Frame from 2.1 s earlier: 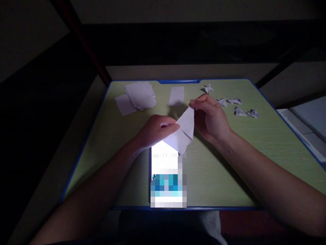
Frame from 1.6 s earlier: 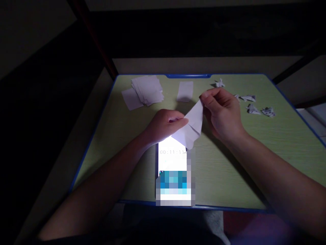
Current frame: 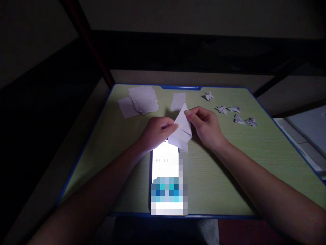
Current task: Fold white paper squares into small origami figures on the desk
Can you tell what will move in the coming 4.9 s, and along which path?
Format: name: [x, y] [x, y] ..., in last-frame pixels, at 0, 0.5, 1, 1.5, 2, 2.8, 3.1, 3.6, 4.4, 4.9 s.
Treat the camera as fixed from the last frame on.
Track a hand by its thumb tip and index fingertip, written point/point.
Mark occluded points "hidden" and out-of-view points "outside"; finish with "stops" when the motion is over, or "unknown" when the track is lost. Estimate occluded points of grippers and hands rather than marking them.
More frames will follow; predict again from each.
creased white paper sheet: [181, 129] [181, 131] [182, 132] [181, 131] [183, 121] [177, 121] [178, 120] [176, 118] [176, 118] [182, 134]
left hand: [178, 127]/[171, 136] [179, 128]/[174, 135] [180, 130]/[174, 137] [179, 126]/[174, 133] [179, 125]/[177, 131] [174, 120]/[166, 129] [175, 120]/[166, 129] [172, 116]/[167, 126] [173, 117]/[166, 127] [180, 129]/[168, 138]
right hand: [185, 112]/[188, 120] [185, 113]/[185, 116] [187, 112]/[187, 112] [183, 115]/[184, 119] [186, 112]/[187, 119] [182, 116]/[183, 122] [182, 115]/[185, 122] [182, 116]/[184, 123] [182, 118]/[185, 125] [186, 118]/[190, 124]

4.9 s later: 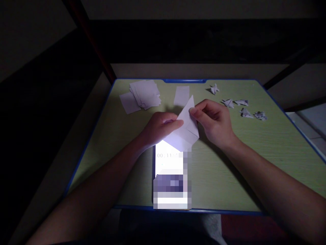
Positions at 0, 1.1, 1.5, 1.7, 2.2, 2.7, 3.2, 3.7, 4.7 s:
creased white paper sheet: [185, 129] [183, 118] [183, 116] [183, 119] [183, 119] [185, 112] [185, 112] [183, 113] [181, 115]
left hand: [184, 123]/[171, 132] [180, 117]/[174, 127] [181, 120]/[179, 125] [181, 123]/[181, 125] [179, 119]/[172, 127] [177, 116]/[170, 126] [175, 114]/[169, 124] [173, 114]/[168, 123] [170, 100]/[175, 109]
right hand: [190, 111]/[194, 118] [180, 124]/[189, 93] [183, 122]/[188, 99] [185, 119]/[185, 102] [182, 124]/[184, 109] [197, 105]/[201, 107] [197, 104]/[202, 105] [196, 105]/[199, 106] [196, 108]/[198, 106]

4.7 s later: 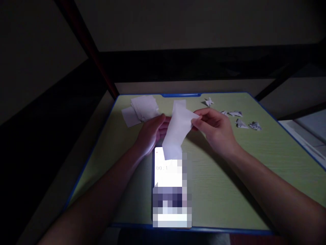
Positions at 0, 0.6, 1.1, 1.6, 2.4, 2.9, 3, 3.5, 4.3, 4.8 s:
creased white paper sheet: [178, 129] [177, 136] [177, 145] [180, 146] [182, 151] [183, 156] [183, 155] [180, 152] [183, 152] [184, 153]
left hand: [167, 116]/[173, 123] [176, 119]/[185, 130] [176, 124]/[187, 132] [186, 131]/[186, 139] [188, 137]/[190, 143] [190, 140]/[190, 143] [190, 140]/[190, 143] [189, 140]/[186, 141] [189, 139]/[186, 146] [189, 139]/[181, 149]
right hand: [191, 122]/[193, 120] [189, 126]/[190, 125] [186, 129]/[187, 126] [190, 126]/[193, 124] [195, 122]/[194, 124] [195, 122]/[192, 122] [196, 120]/[193, 122] [189, 126]/[189, 123] [190, 125]/[190, 123] [187, 126]/[187, 125]

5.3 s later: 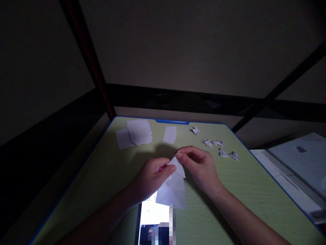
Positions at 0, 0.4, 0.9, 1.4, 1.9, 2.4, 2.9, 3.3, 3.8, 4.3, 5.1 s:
creased white paper sheet: [173, 184] [174, 183] [177, 187] [176, 187] [173, 185] [170, 184] [168, 179] [162, 176] [165, 173] [166, 174] [168, 172]
left hand: [178, 166]/[167, 177] [177, 166]/[170, 177] [180, 168]/[174, 180] [180, 167]/[176, 179] [177, 164]/[177, 168] [173, 163]/[175, 169] [170, 159]/[170, 161] [161, 150]/[161, 153] [157, 146]/[157, 150] [159, 146]/[157, 150] [161, 145]/[158, 150]
right hand: [175, 157]/[176, 154] [174, 158]/[176, 154] [181, 154]/[182, 157] [182, 153]/[183, 155] [181, 156]/[181, 157] [178, 157]/[178, 159] [171, 163]/[175, 162] [165, 171]/[167, 170] [166, 166]/[169, 171] [167, 168]/[171, 172] [168, 166]/[174, 171]

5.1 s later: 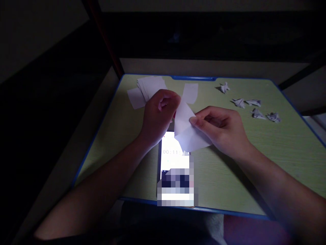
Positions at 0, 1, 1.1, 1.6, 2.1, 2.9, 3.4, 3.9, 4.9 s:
creased white paper sheet: [187, 128] [192, 123] [192, 123] [194, 118] [195, 118] [197, 112] stops
left hand: [179, 98]/[177, 104] [184, 101]/[178, 108] [185, 100]/[179, 108] [186, 103]/[181, 112] [188, 104]/[182, 116] [187, 106]/[183, 117] [187, 108]/[182, 118] [187, 105]/[180, 120] [186, 116]/[192, 98]
right hand: [189, 120]/[195, 127] [192, 115]/[198, 123] [193, 115]/[199, 121] [198, 111]/[202, 117] [200, 109]/[203, 116] [205, 105]/[207, 109] [203, 106]/[204, 113] [203, 105]/[206, 114] [205, 103]/[207, 113]

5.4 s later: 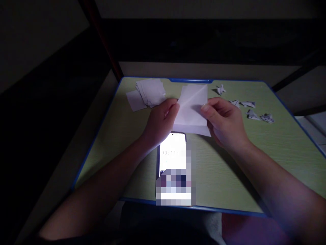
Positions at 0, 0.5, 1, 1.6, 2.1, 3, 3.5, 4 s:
creased white paper sheet: [192, 110] [189, 115] [185, 119] [185, 124] [184, 130] [181, 131] [180, 131] [184, 133]
left hand: [178, 106]/[181, 112] [183, 108]/[176, 116] [179, 100]/[174, 110] [173, 103]/[168, 111] [174, 103]/[176, 111] [182, 101]/[182, 108] [175, 100]/[178, 105] [178, 99]/[176, 107]
right hand: [199, 108]/[200, 110] [194, 113]/[199, 117] [191, 118]/[191, 113] [193, 122]/[187, 112] [189, 131]/[179, 112] [185, 124]/[189, 125] [184, 124]/[190, 129] [185, 124]/[191, 128]

